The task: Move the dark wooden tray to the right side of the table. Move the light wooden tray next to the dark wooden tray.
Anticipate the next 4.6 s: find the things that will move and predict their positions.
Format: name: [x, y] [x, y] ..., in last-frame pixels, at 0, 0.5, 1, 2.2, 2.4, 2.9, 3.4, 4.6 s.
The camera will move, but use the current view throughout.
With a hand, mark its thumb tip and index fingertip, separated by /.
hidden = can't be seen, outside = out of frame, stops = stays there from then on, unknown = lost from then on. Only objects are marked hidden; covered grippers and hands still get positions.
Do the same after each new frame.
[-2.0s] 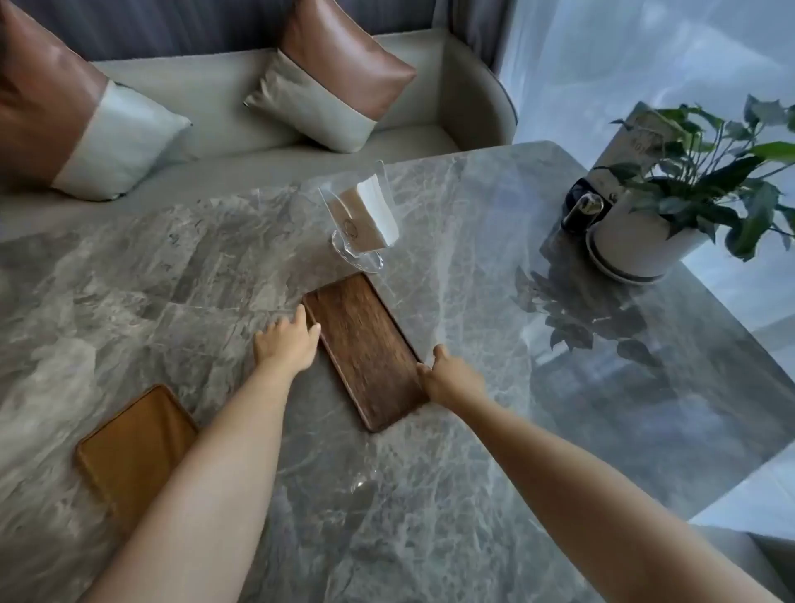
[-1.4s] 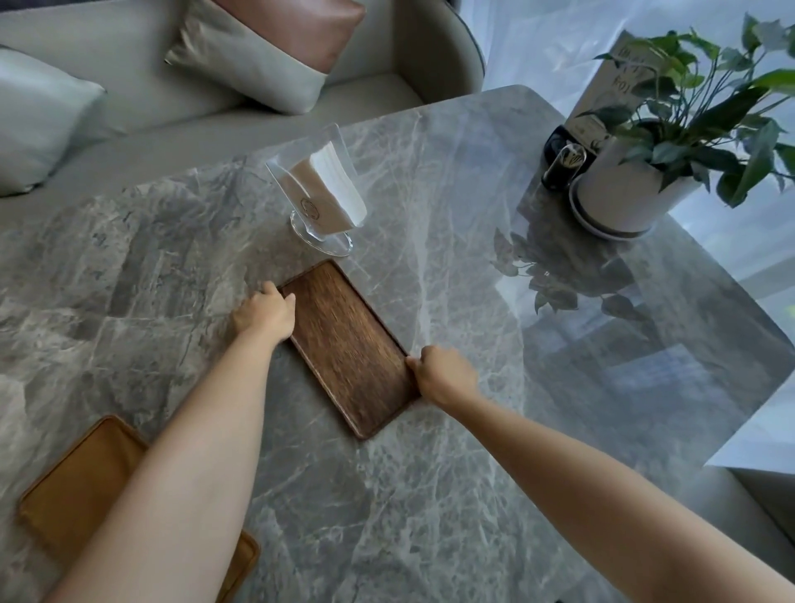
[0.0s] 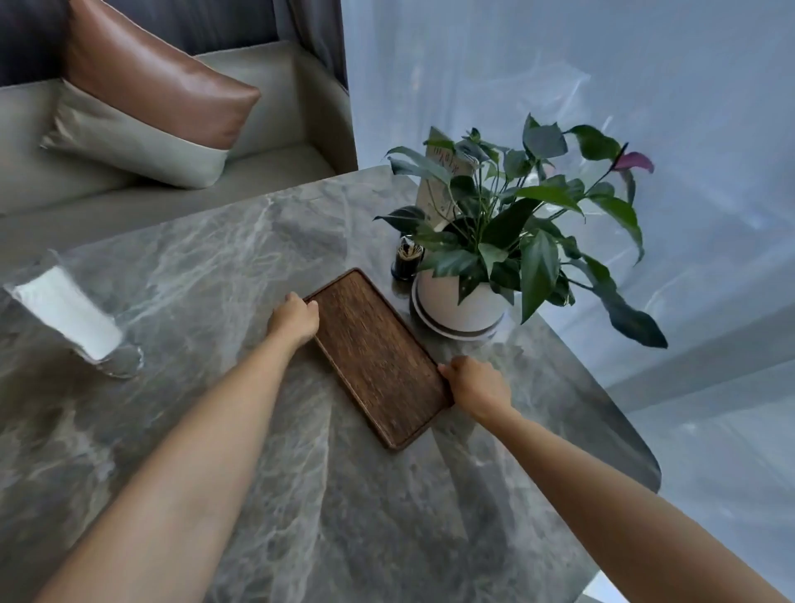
dark wooden tray: [376, 358] [396, 347] [395, 340] stops
light wooden tray: outside outside outside outside outside outside outside [249, 458]
left hand: [308, 300]/[291, 306] [329, 291]/[313, 296] [332, 305]/[309, 279] outside outside outside outside [170, 392]/[148, 390]
right hand: [440, 362]/[454, 386] [454, 350]/[456, 368] [443, 341]/[456, 343] outside outside outside outside [339, 465]/[344, 487]

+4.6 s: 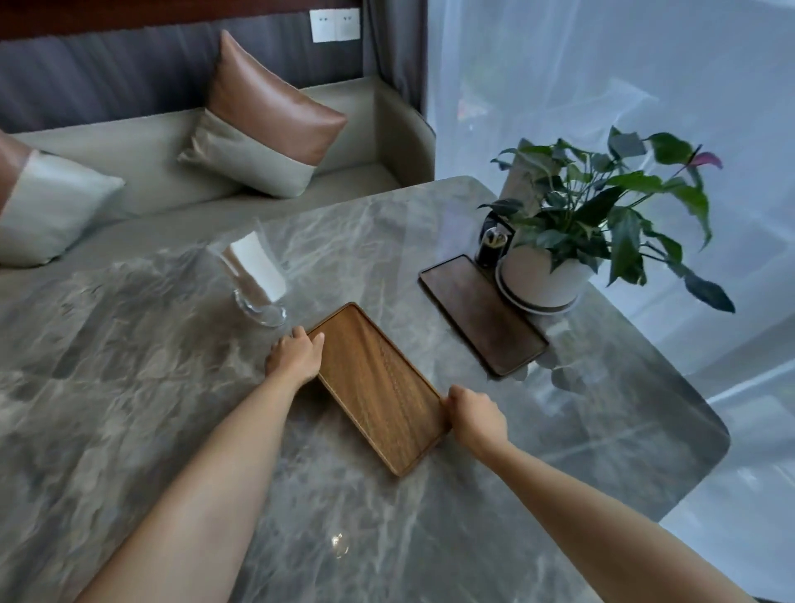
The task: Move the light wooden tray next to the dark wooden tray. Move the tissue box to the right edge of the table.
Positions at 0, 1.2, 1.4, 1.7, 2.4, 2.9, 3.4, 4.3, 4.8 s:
light wooden tray: [376, 387] [424, 342] [424, 343] [423, 335] stops
clear acrylic tissue holder: [253, 275] [253, 275] [253, 275] [253, 275] [253, 275] [254, 275] [280, 290] [556, 326] [688, 367]
left hand: [316, 333]/[293, 334] [383, 296]/[361, 292] [385, 298]/[361, 289] [385, 298]/[364, 281] [230, 246]/[213, 220] [221, 250]/[207, 237] [248, 267]/[224, 258] [527, 297]/[496, 283] [671, 340]/[641, 326]
right hand: [450, 396]/[456, 411] [493, 360]/[483, 348] [495, 358]/[486, 352] [494, 358]/[485, 349] [283, 281]/[300, 232] [247, 285]/[275, 240] [282, 305]/[303, 256] [580, 359]/[607, 302] [725, 405]/[760, 355]

